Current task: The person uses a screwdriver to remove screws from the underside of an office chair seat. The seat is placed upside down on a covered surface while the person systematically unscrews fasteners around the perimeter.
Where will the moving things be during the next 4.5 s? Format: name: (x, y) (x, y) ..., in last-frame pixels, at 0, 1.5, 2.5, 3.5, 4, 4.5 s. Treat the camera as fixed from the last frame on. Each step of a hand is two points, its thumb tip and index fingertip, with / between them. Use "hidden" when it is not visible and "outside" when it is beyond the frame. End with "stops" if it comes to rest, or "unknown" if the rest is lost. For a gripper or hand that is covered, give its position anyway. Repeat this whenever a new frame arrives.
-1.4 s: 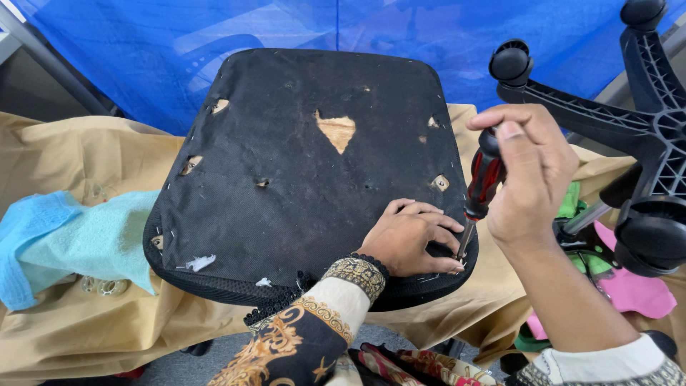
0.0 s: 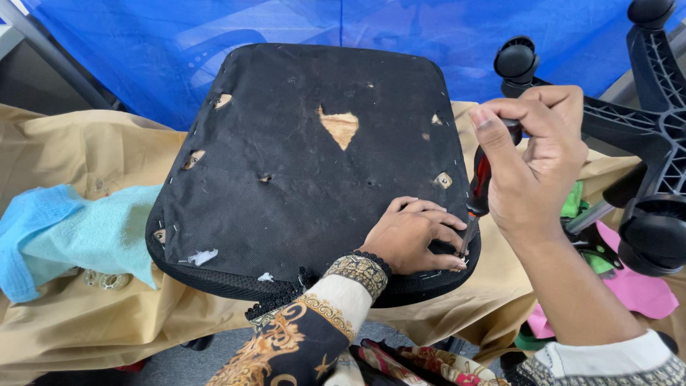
red and black screwdriver: (479, 190) (486, 186) (501, 184) (483, 189) (485, 181) (485, 182)
right hand: (476, 116)/(483, 117) (496, 106)/(506, 114) (544, 107)/(533, 107) (477, 116)/(511, 107) (516, 126)/(508, 103) (509, 120)/(507, 102)

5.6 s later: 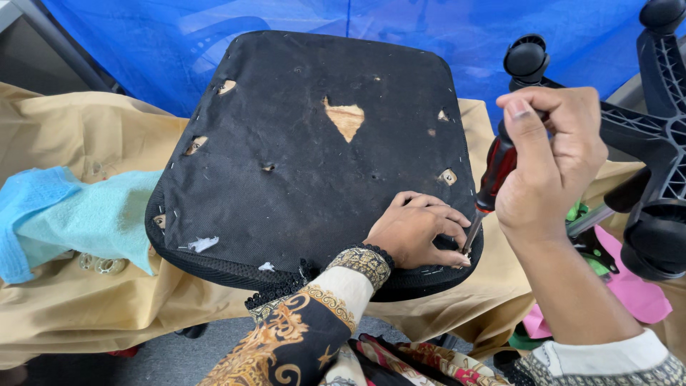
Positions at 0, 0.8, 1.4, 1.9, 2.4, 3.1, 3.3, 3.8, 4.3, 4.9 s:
red and black screwdriver: (494, 177) (490, 176) (495, 175) (491, 177) (494, 175) (492, 175) (494, 175) (486, 178) stops
right hand: (518, 103)/(510, 108) (521, 105)/(502, 108) (532, 94)/(509, 104) (511, 114)/(509, 116) (534, 105)/(499, 107) (519, 96)/(499, 116) (521, 98)/(498, 111) (485, 106)/(500, 98) (486, 112)/(489, 104) (488, 110)/(488, 103)

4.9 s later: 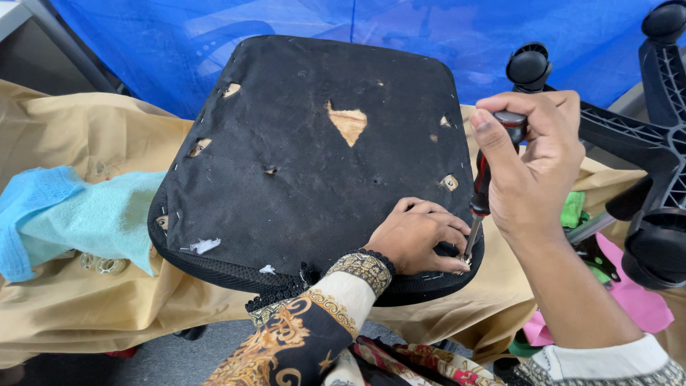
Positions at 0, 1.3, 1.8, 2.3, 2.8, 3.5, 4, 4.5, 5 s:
red and black screwdriver: (482, 184) (500, 174) (501, 175) (498, 174) (497, 175) (492, 180) (489, 180) (491, 178) (498, 181)
right hand: (490, 116)/(491, 109) (543, 100)/(512, 98) (545, 110)/(511, 100) (537, 103)/(512, 96) (535, 104)/(507, 99) (503, 108)/(504, 110) (498, 109)/(499, 108) (522, 130)/(496, 104) (501, 106)/(523, 100)

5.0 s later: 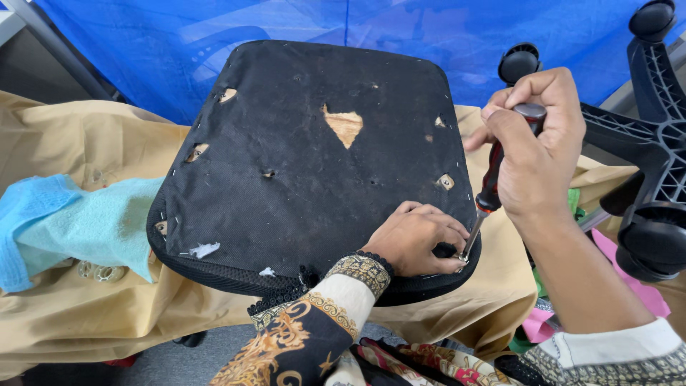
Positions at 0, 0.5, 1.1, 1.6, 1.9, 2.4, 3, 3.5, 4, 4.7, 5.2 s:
red and black screwdriver: (493, 180) (480, 167) (456, 111) hidden hidden hidden (521, 154) (525, 177) (522, 189) stops
black wheeled chair base: (662, 137) (662, 137) (662, 137) (520, 194) (507, 207) (522, 222) (649, 176) outside stops
small metal screw: (463, 258) (463, 258) (462, 257) (473, 236) (465, 247) (460, 261) (471, 261) stops
left hand: (460, 268)/(456, 255) (463, 273)/(452, 258) (459, 271)/(455, 258) (470, 247)/(467, 237) (463, 258)/(459, 248) (456, 272)/(454, 263) (477, 279)/(466, 264) (476, 280)/(465, 263) (475, 278)/(461, 262) (472, 275)/(465, 261) (474, 276)/(467, 263)
right hand: (494, 106)/(515, 100) (479, 102)/(477, 86) (521, 76)/(494, 107) (476, 59)/(452, 89) (470, 69)/(457, 91) (489, 83)/(494, 94) (553, 86)/(570, 91) (528, 122)/(547, 114) (525, 125)/(539, 119) (530, 122)/(544, 114) (522, 128)/(539, 120)

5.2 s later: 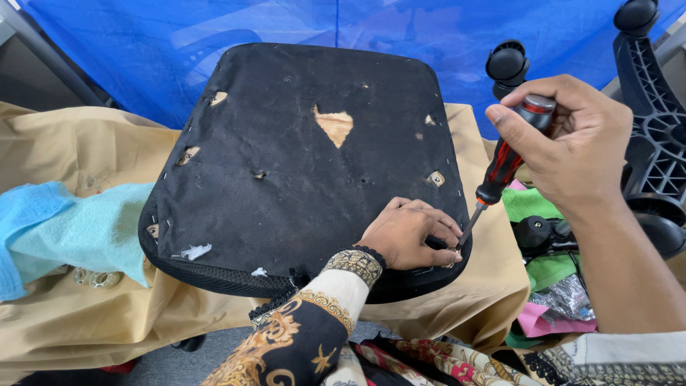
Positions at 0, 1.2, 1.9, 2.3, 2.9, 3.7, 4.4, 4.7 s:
red and black screwdriver: (498, 172) (495, 175) (492, 170) (487, 172) (496, 180) (498, 176) (471, 172) (481, 179)
right hand: (495, 109)/(511, 101) (491, 115)/(506, 107) (538, 105)/(512, 103) (526, 105)/(498, 87) (490, 97)/(528, 96) (487, 99)/(522, 102) (481, 103)/(473, 104) (473, 109)/(497, 110)

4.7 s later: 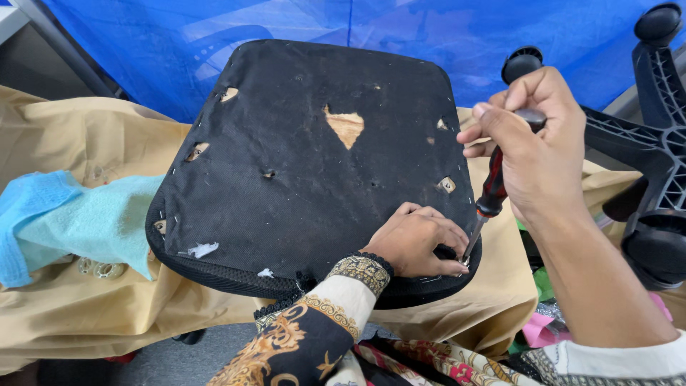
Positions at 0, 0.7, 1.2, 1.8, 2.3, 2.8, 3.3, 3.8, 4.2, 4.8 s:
red and black screwdriver: (494, 184) (489, 182) (493, 176) (487, 184) (481, 176) (498, 191) (482, 178) (484, 182) (482, 176) (494, 175)
right hand: (489, 114)/(514, 115) (486, 109)/(513, 110) (534, 86)/(500, 106) (466, 118)/(519, 110) (502, 104)/(481, 105) (487, 113)/(520, 112) (490, 116)/(494, 116) (474, 104)/(474, 100) (484, 117)/(502, 106) (535, 98)/(499, 110)

